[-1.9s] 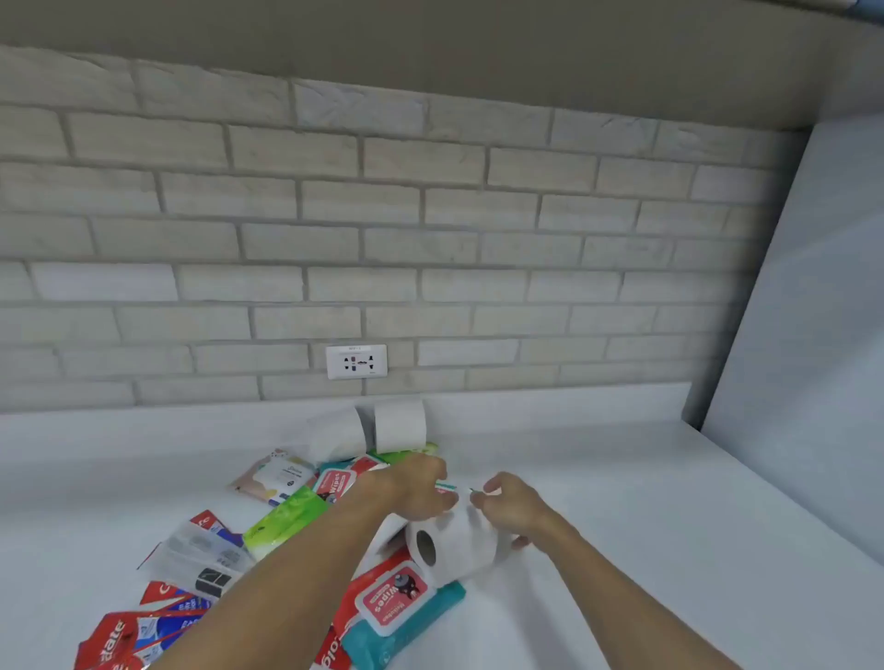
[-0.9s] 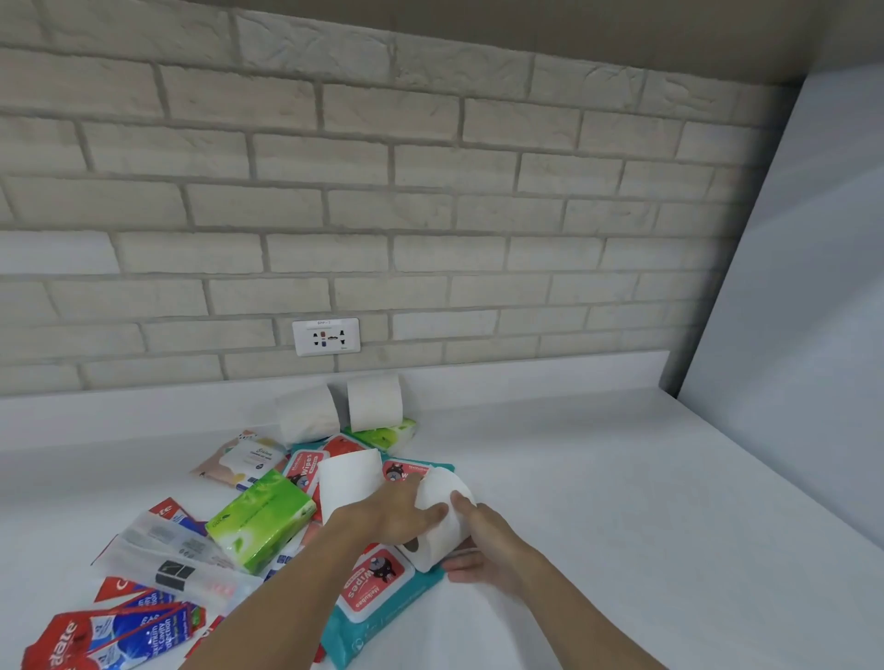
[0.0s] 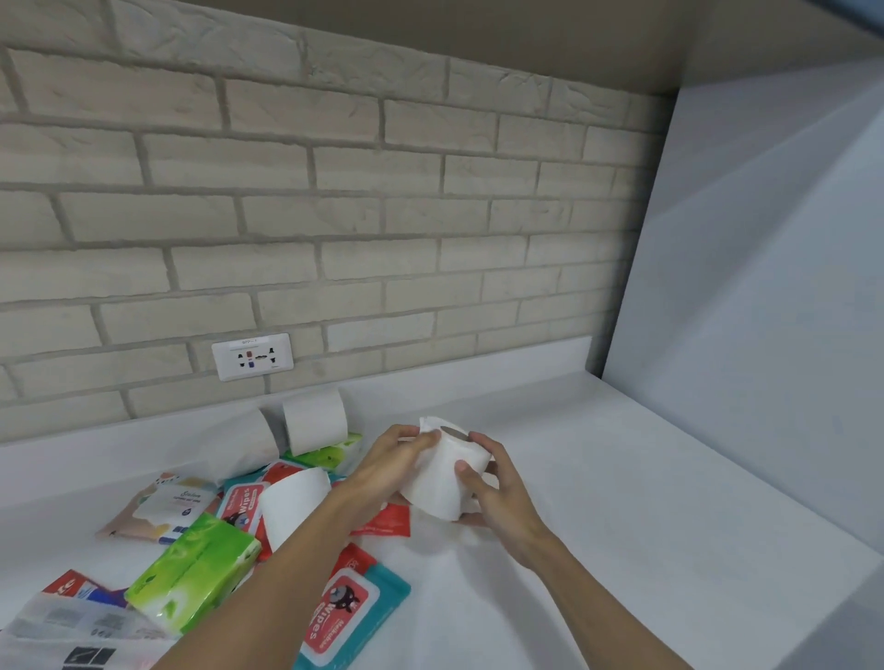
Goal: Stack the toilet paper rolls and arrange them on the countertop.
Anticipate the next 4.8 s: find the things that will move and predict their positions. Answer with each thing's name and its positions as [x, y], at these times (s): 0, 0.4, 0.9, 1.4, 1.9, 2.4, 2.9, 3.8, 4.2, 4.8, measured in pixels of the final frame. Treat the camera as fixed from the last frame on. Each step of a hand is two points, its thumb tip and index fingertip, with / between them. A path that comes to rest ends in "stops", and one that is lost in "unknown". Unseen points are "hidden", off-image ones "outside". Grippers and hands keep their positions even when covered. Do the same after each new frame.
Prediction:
white toilet paper roll: [445, 470] [496, 430] [573, 382] [594, 356] [596, 357] [591, 366] stops
left hand: [436, 429]/[426, 431] [481, 398]/[469, 402] [555, 355]/[538, 358] [584, 334]/[569, 342] [578, 341]/[577, 346] [584, 365]/[574, 355] [582, 367]/[572, 356] [556, 368]/[545, 353] [493, 397]/[478, 378] [367, 452]/[350, 429]
right hand: [459, 463]/[469, 435] [513, 432]/[528, 397] [587, 380]/[592, 362] [615, 349]/[617, 343] [619, 346]/[611, 342] [613, 351]/[605, 351] [601, 349]/[590, 352] [580, 346]/[573, 336] [519, 366]/[507, 357] [393, 432]/[378, 425]

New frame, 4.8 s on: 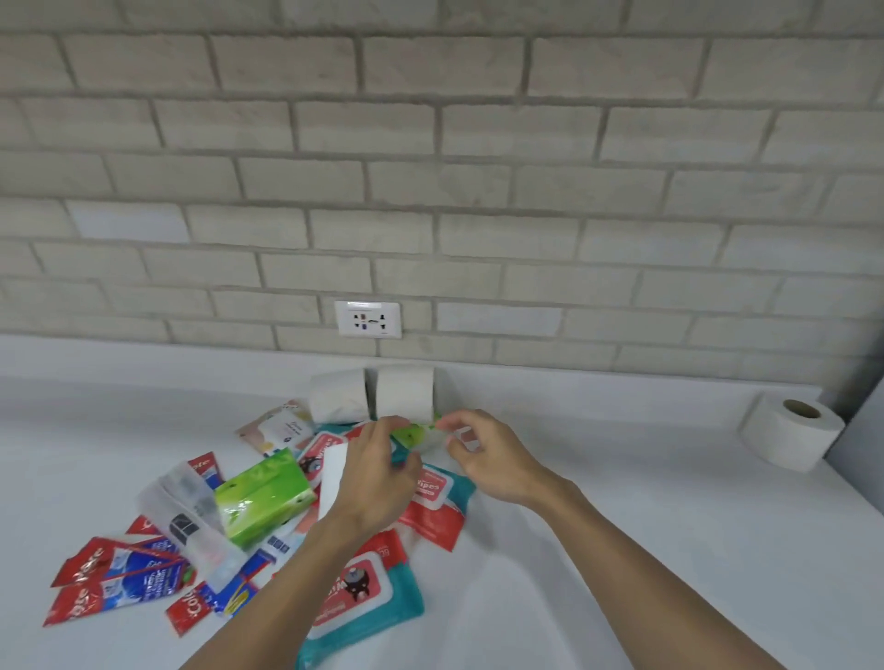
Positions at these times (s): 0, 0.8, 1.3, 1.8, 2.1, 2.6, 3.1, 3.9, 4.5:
white toilet paper roll: [334, 478] [366, 473] [368, 474] [402, 460] [422, 454] [529, 462] [672, 482] [823, 493] [846, 485]
left hand: [412, 448]/[405, 418] [363, 470]/[330, 444] [369, 469]/[331, 443] [370, 414]/[366, 429] [407, 416]/[396, 421] [528, 425]/[517, 426] [666, 446]/[665, 439] [795, 456]/[811, 451] [820, 455]/[821, 451]
right hand: [444, 437]/[434, 423] [370, 464]/[379, 439] [374, 470]/[388, 437] [411, 465]/[420, 425] [450, 443]/[454, 418] [566, 441]/[554, 444] [714, 467]/[699, 466] [862, 477]/[867, 483] outside/[879, 472]

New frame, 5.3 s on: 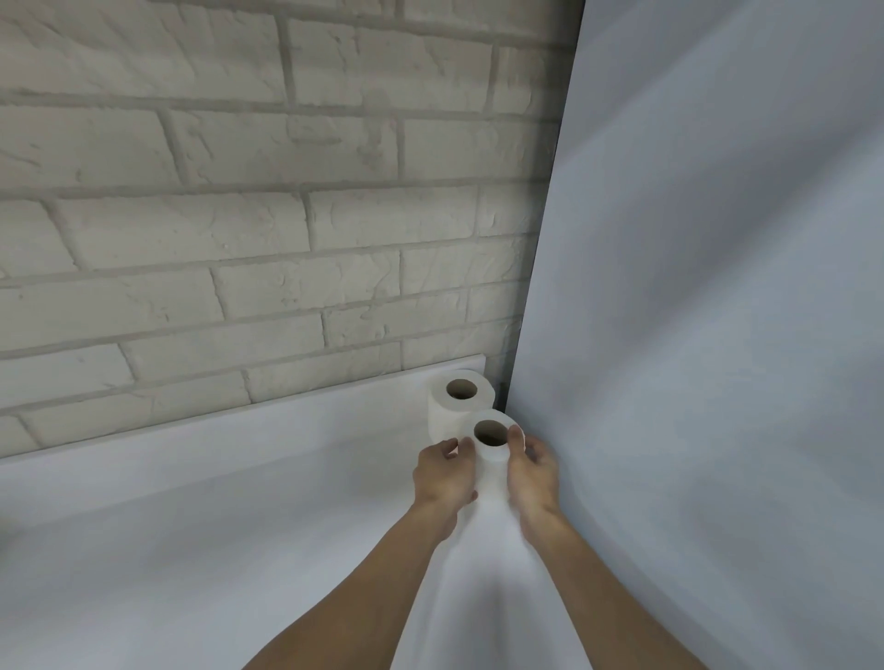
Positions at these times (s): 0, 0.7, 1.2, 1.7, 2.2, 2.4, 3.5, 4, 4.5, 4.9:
left hand: [463, 438]/[459, 439] [393, 471]/[383, 438] [141, 551]/[131, 472] outside outside outside outside outside outside outside
right hand: [517, 427]/[505, 437] [507, 433]/[511, 411] [230, 512]/[228, 467] outside outside outside outside outside outside outside

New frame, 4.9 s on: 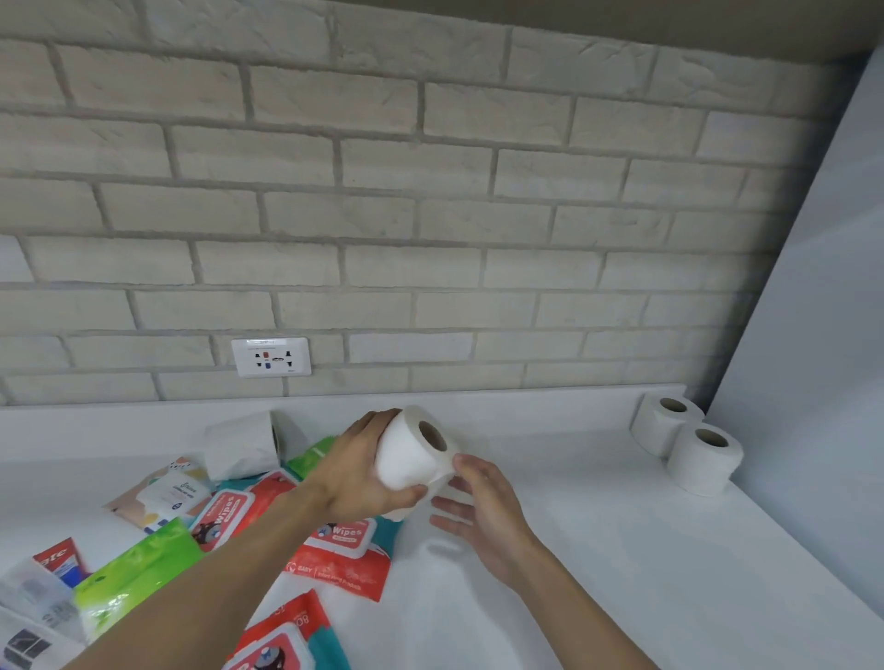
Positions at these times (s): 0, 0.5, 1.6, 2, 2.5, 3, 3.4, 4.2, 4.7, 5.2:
white toilet paper roll: [414, 453] [530, 455] [672, 384] [690, 374] [685, 383] stops
left hand: [429, 493]/[414, 414] [545, 446]/[528, 413] [664, 356]/[659, 364] [671, 389]/[692, 356] [669, 398]/[688, 369] [662, 395]/[646, 371] [638, 396]/[629, 371] [443, 442]/[423, 393] [294, 472]/[281, 419] [256, 467]/[245, 417]
right hand: [455, 458]/[453, 458] [555, 435]/[538, 440] [704, 363]/[698, 371] [719, 355]/[703, 361] [719, 362]/[699, 369] [724, 363]/[703, 372] [722, 351]/[713, 340] [484, 417]/[476, 387] [357, 465]/[353, 428] [280, 474]/[286, 477]

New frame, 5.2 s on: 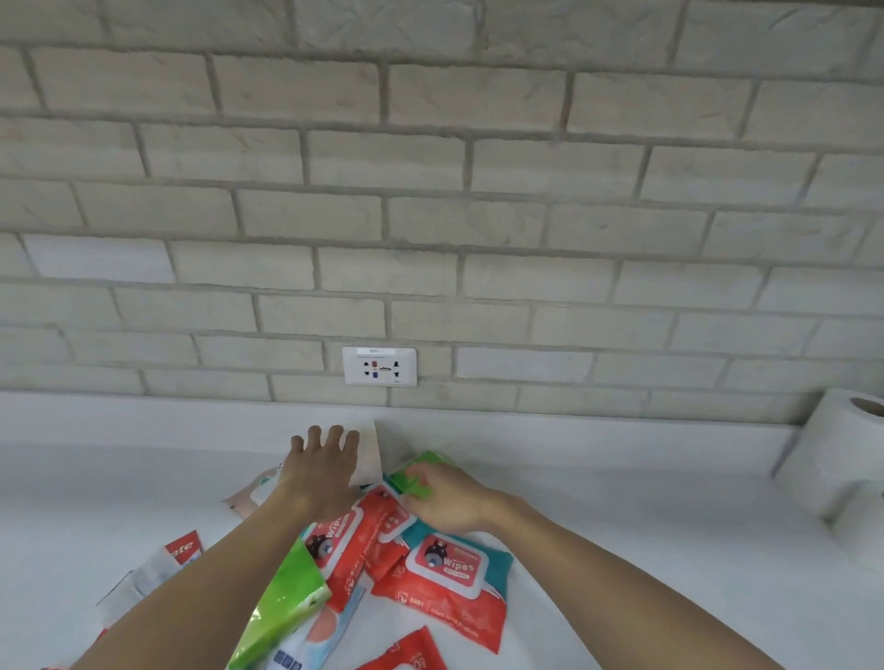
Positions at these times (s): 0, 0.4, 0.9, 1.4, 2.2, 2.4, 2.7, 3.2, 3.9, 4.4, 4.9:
white toilet paper roll: [351, 452] [353, 450] [353, 451] [362, 445] [478, 540] [530, 544] [633, 541] [822, 559] outside outside outside
left hand: [363, 482]/[352, 427] [357, 472]/[348, 415] [354, 472]/[353, 414] [371, 473]/[363, 404] [493, 580]/[495, 508] [544, 594]/[541, 516] [646, 586]/[624, 496] [883, 597]/[824, 507] outside outside outside
right hand: [393, 496]/[395, 498] [369, 463]/[375, 448] [357, 463]/[368, 451] [375, 448]/[383, 436] [493, 535]/[496, 524] [564, 542]/[560, 539] [704, 530]/[697, 524] [883, 551]/[847, 546] outside outside outside

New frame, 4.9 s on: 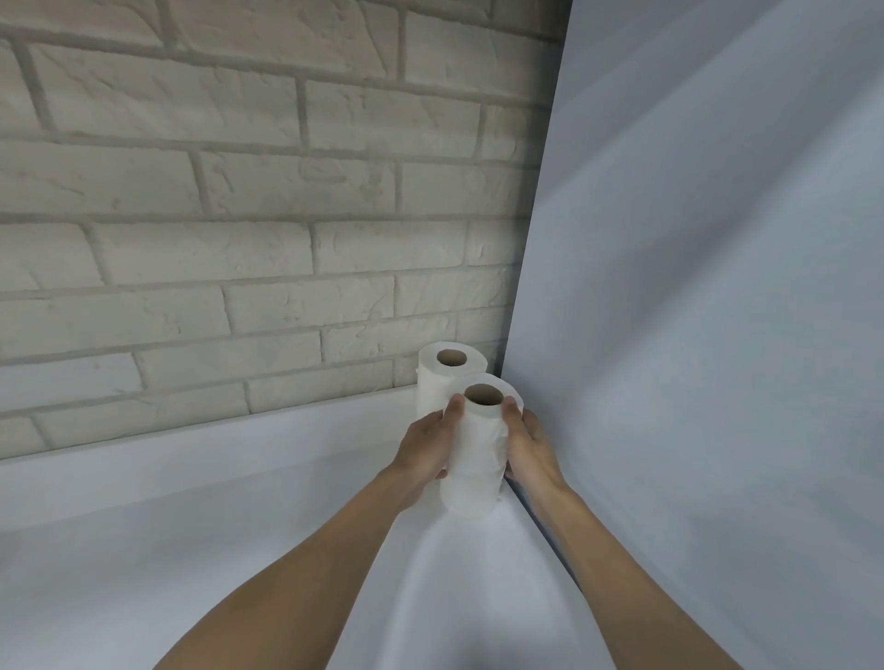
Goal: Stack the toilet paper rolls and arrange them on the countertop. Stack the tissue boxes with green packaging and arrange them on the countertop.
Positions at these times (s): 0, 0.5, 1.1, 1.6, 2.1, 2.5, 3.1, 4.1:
left hand: [461, 393]/[472, 413] [454, 395]/[473, 421] [377, 448]/[377, 435] [107, 578]/[115, 538] outside outside outside outside
right hand: [506, 396]/[494, 405] [513, 396]/[480, 409] [487, 408]/[484, 402] [182, 515]/[181, 501] outside outside outside outside

